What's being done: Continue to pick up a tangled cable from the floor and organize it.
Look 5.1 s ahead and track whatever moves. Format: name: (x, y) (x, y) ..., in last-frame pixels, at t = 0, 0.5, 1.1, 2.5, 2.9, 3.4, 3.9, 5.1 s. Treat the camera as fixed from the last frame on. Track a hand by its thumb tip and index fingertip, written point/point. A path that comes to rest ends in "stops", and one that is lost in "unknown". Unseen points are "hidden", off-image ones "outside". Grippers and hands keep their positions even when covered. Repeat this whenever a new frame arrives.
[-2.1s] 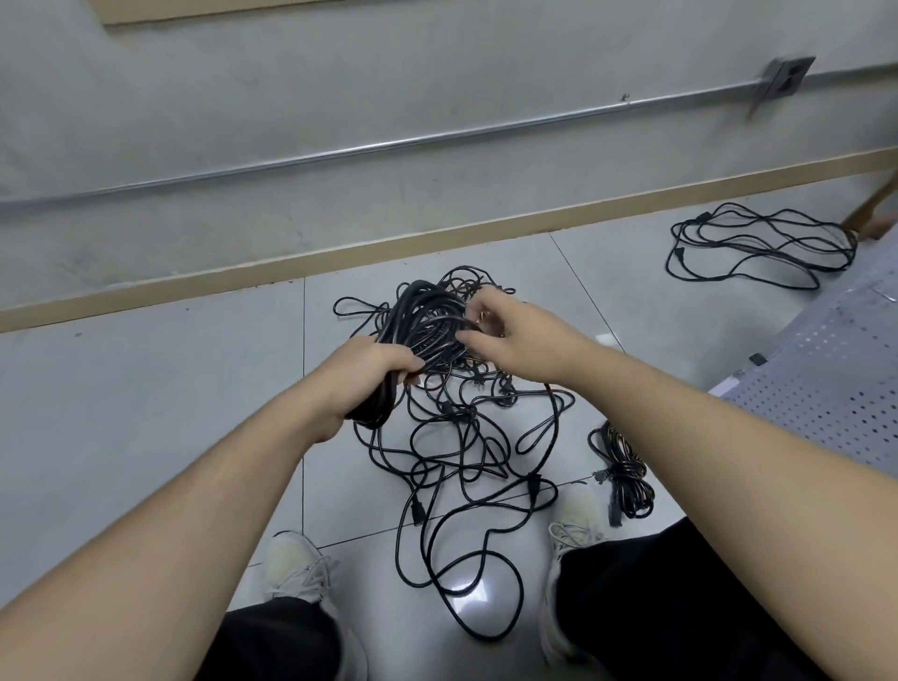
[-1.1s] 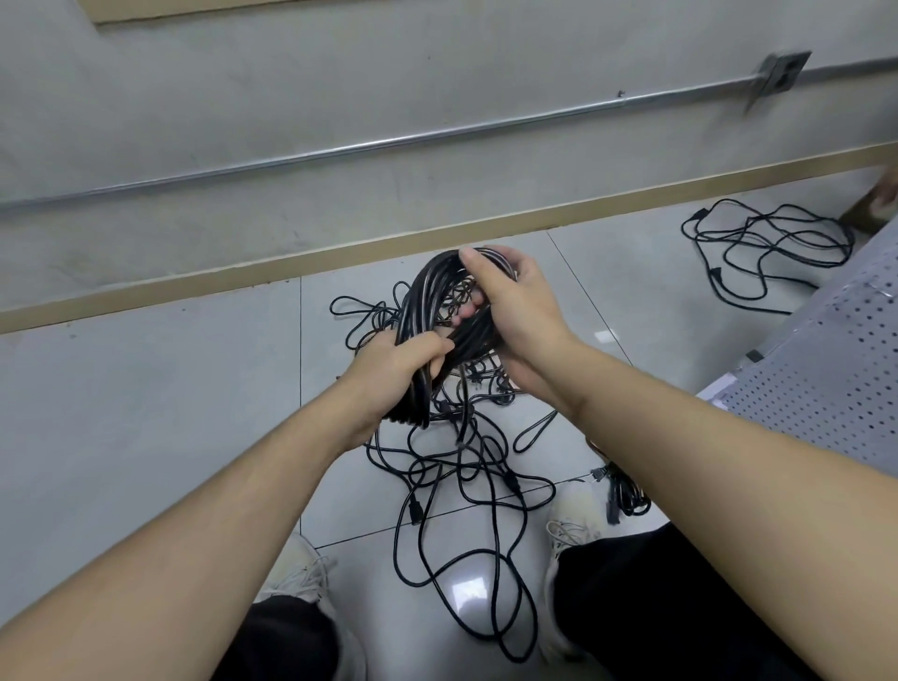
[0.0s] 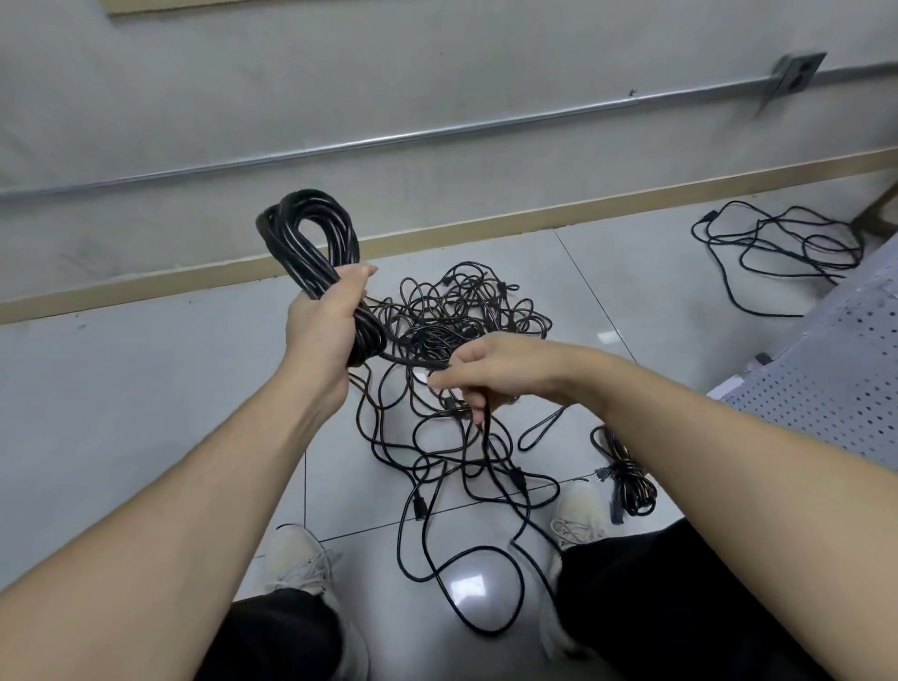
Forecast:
thick black extension cord: (323, 274) (403, 297) (438, 314) (463, 324) (464, 321) (521, 384) (489, 318) (481, 370)
left hand: (367, 267)/(370, 274) (425, 288)/(435, 320) (447, 343)/(456, 368) (470, 335)/(472, 328) (465, 334)/(462, 328) (505, 410)/(507, 396) (492, 350)/(479, 336) (443, 314)/(439, 352)
right hand: (429, 380)/(466, 386) (459, 286)/(454, 306) (472, 269)/(470, 272) (488, 230)/(507, 243) (495, 266)/(527, 281) (508, 259)/(520, 283) (503, 334)/(501, 348) (471, 294)/(464, 296)

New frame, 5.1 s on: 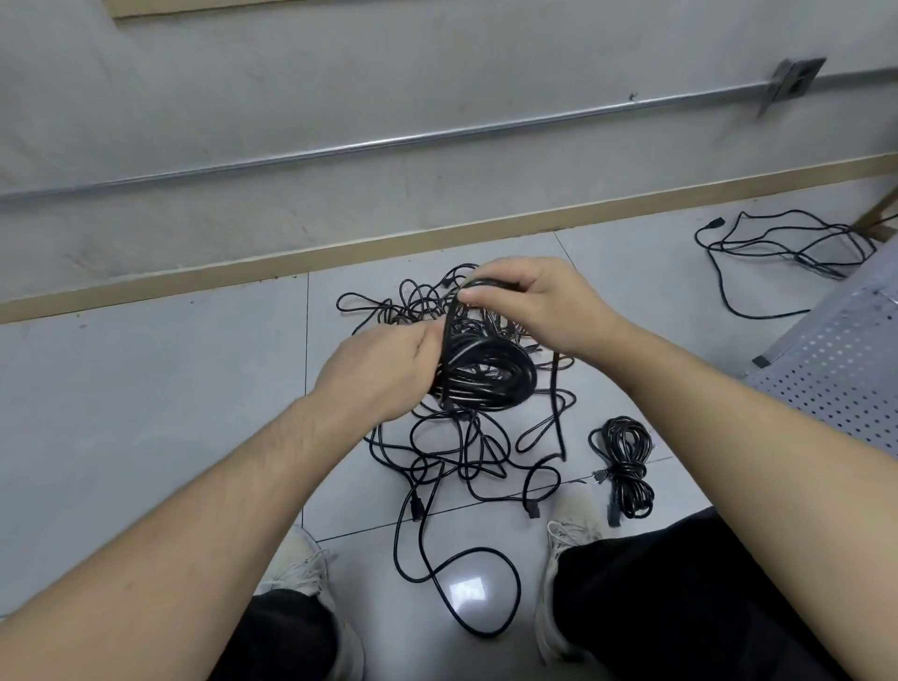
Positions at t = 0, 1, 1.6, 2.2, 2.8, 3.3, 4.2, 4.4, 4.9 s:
thick black extension cord: (474, 371) (384, 306) (485, 405) (445, 316) (434, 338) (498, 386) (416, 324) (432, 343) (494, 412)
left hand: (438, 315)/(434, 353) (331, 295)/(345, 296) (460, 336)/(440, 391) (399, 294)/(418, 258) (396, 317)/(393, 338) (476, 342)/(460, 378) (373, 316)/(389, 320) (394, 328)/(402, 336) (475, 361)/(443, 395)
right hand: (465, 295)/(458, 297) (438, 354)/(459, 372) (455, 324)/(468, 321) (475, 319)/(490, 357) (445, 345)/(441, 350) (476, 335)/(481, 327) (450, 364)/(450, 373) (444, 369)/(448, 372) (472, 370)/(477, 354)

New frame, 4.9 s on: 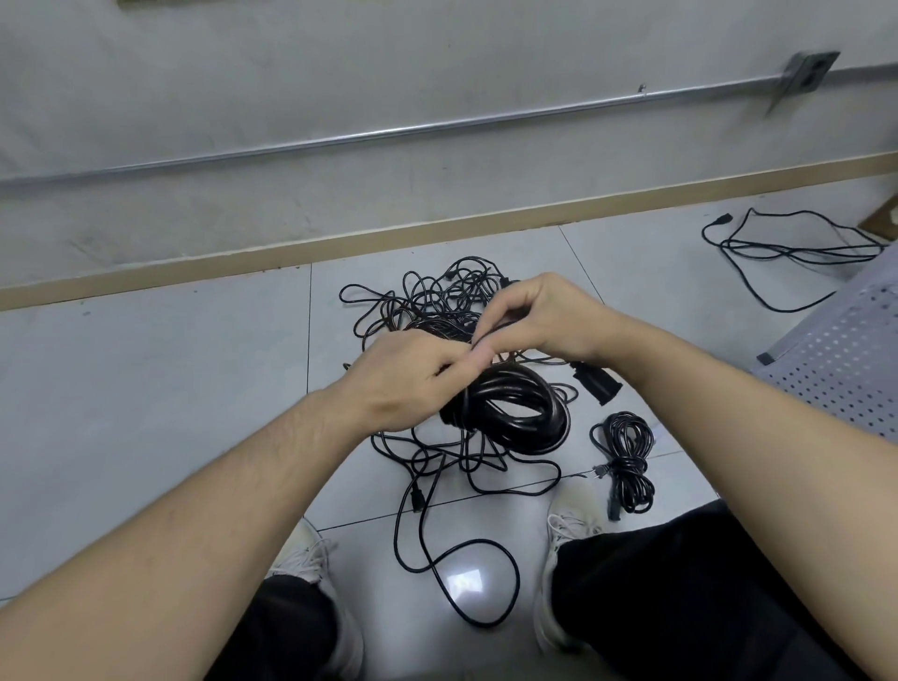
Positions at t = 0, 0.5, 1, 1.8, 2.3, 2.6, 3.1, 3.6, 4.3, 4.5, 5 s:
thick black extension cord: (498, 403) (448, 300) (445, 311) (449, 301) (444, 349) (445, 359) (453, 354) (447, 360) (450, 364) (456, 365) (462, 371)
left hand: (480, 351)/(447, 385) (416, 278)/(437, 296) (439, 291)/(423, 317) (450, 295)/(408, 289) (437, 329)/(447, 317) (442, 333)/(440, 329) (450, 330)/(454, 314) (455, 325)/(452, 308) (457, 307)/(454, 308) (458, 302)/(460, 307) (473, 307)/(472, 318)
right hand: (476, 360)/(482, 344) (497, 310)/(494, 290) (463, 319)/(458, 285) (449, 281)/(450, 273) (434, 308)/(433, 304) (437, 307)/(439, 308) (444, 295)/(447, 300) (445, 297)/(436, 285) (456, 297)/(442, 272) (458, 302)/(448, 277) (477, 312)/(452, 277)

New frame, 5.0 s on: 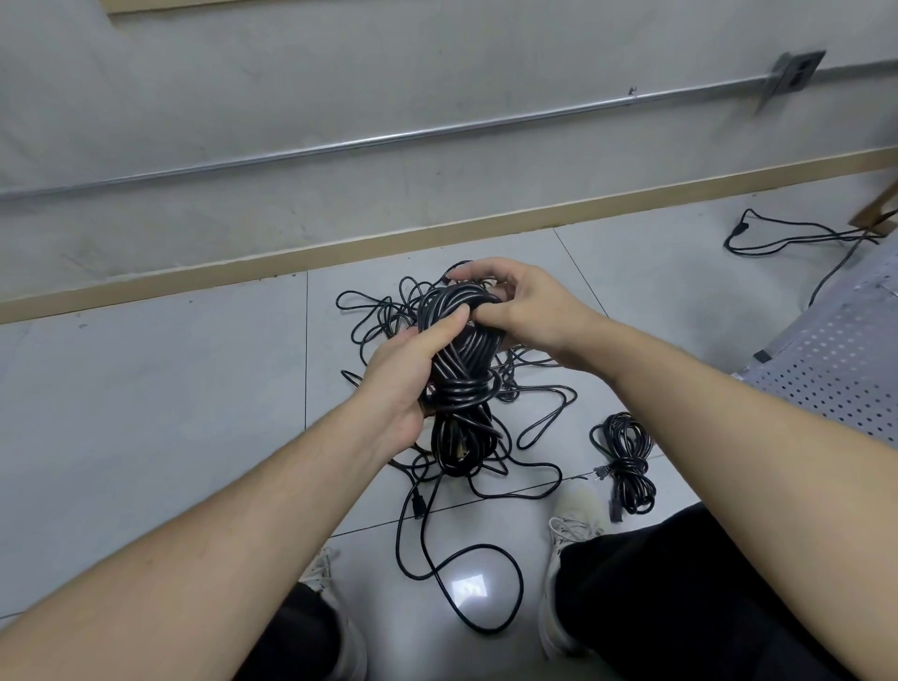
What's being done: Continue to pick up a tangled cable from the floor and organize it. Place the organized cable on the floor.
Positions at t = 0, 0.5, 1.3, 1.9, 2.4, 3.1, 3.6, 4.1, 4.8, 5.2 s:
thick black extension cord: (460, 376) (454, 375) (428, 360) (428, 357) (440, 363) (458, 342) (597, 374) (665, 464) (696, 508) (683, 470)
left hand: (470, 312)/(469, 323) (457, 305)/(473, 315) (421, 289)/(390, 262) (399, 287)/(394, 304) (440, 302)/(434, 311) (440, 276)/(443, 291) (597, 311)/(591, 319) (688, 415)/(676, 421) (641, 431)/(642, 429) (550, 426)/(552, 423)
right hand: (474, 317)/(448, 283) (470, 297)/(449, 272) (441, 334)/(427, 297) (424, 321)/(435, 300) (446, 347)/(458, 338) (474, 327)/(501, 335) (610, 351)/(606, 356) (699, 447)/(696, 453) (676, 440)/(674, 425) (586, 450)/(580, 441)

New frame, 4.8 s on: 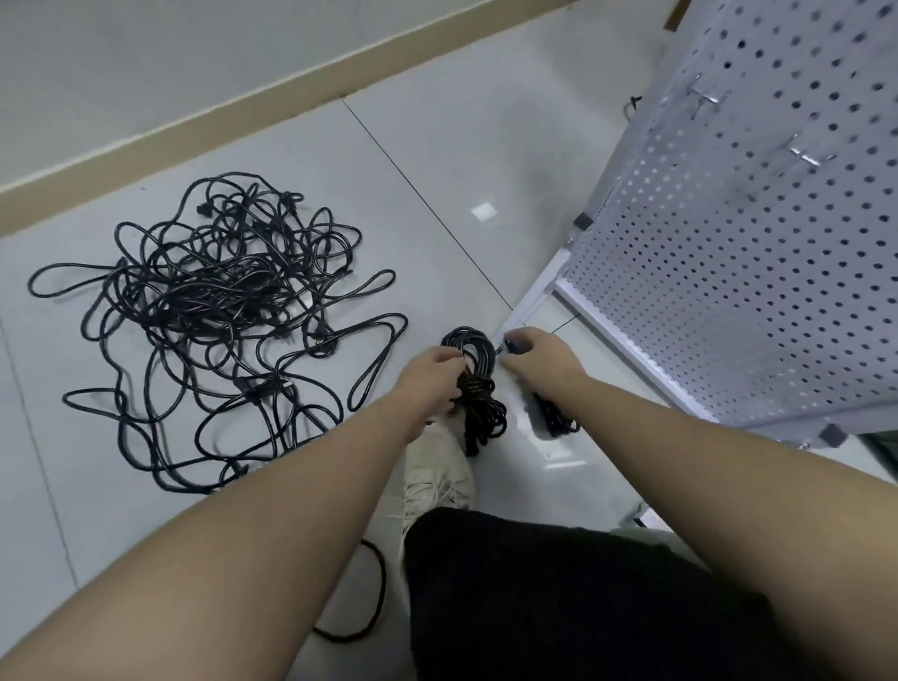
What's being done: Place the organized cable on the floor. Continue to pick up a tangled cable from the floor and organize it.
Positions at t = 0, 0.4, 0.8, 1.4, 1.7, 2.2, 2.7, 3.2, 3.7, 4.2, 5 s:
thick black extension cord: (550, 407) (532, 370) (532, 370) (532, 370) (532, 370) hidden hidden hidden hidden hidden hidden
black power cable: (267, 393) (267, 393) (267, 393) (261, 415) (126, 434) outside outside outside outside outside outside
left hand: (462, 361)/(466, 355) (341, 399)/(348, 390) (291, 434)/(299, 417) (251, 447)/(236, 453) (71, 425)/(72, 449) outside outside outside outside outside outside
right hand: (503, 358)/(502, 336) (393, 415)/(387, 403) (342, 437)/(339, 409) (290, 390)/(310, 396) (173, 372)/(193, 373) outside outside outside outside outside outside

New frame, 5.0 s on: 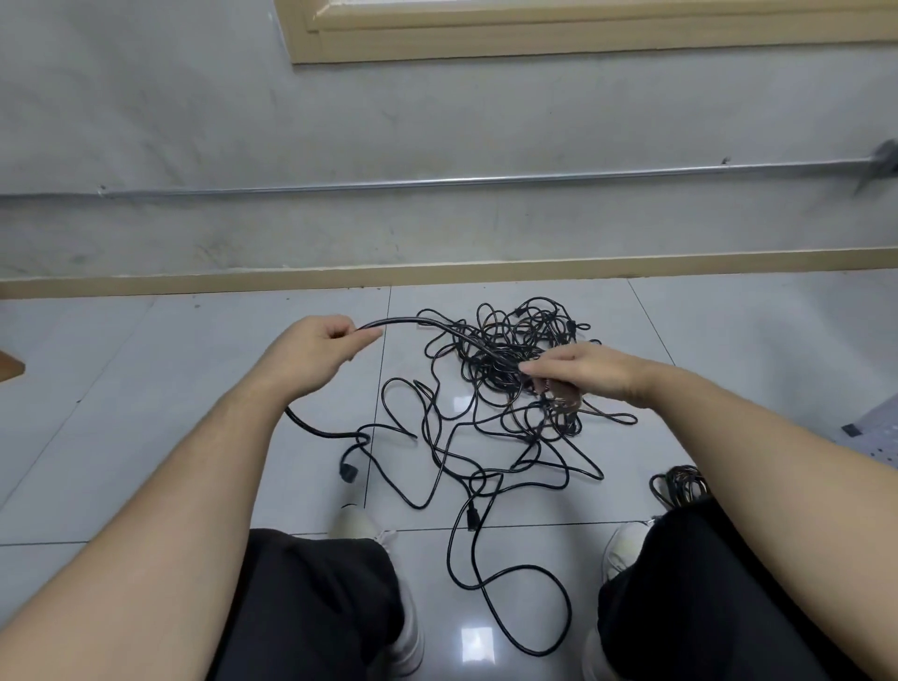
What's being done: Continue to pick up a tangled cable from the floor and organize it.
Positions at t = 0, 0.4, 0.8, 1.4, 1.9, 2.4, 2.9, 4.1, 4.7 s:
black power cable: (435, 326) (438, 348) (461, 348) (442, 348) (454, 356) (474, 345) (466, 361) (464, 351) (504, 306)
left hand: (379, 325)/(344, 355) (395, 331)/(406, 296) (425, 337)/(419, 352) (438, 363)/(443, 371) (405, 337)/(382, 367) (482, 352)/(484, 363) (406, 351)/(388, 360) (426, 328)/(432, 342) (485, 304)/(487, 330)
right hand: (515, 367)/(539, 395) (484, 356)/(480, 365) (485, 387)/(525, 399) (466, 345)/(460, 351) (504, 390)/(534, 399) (476, 345)/(484, 369) (530, 381)/(564, 393) (535, 348)/(545, 357) (524, 344)/(544, 369)

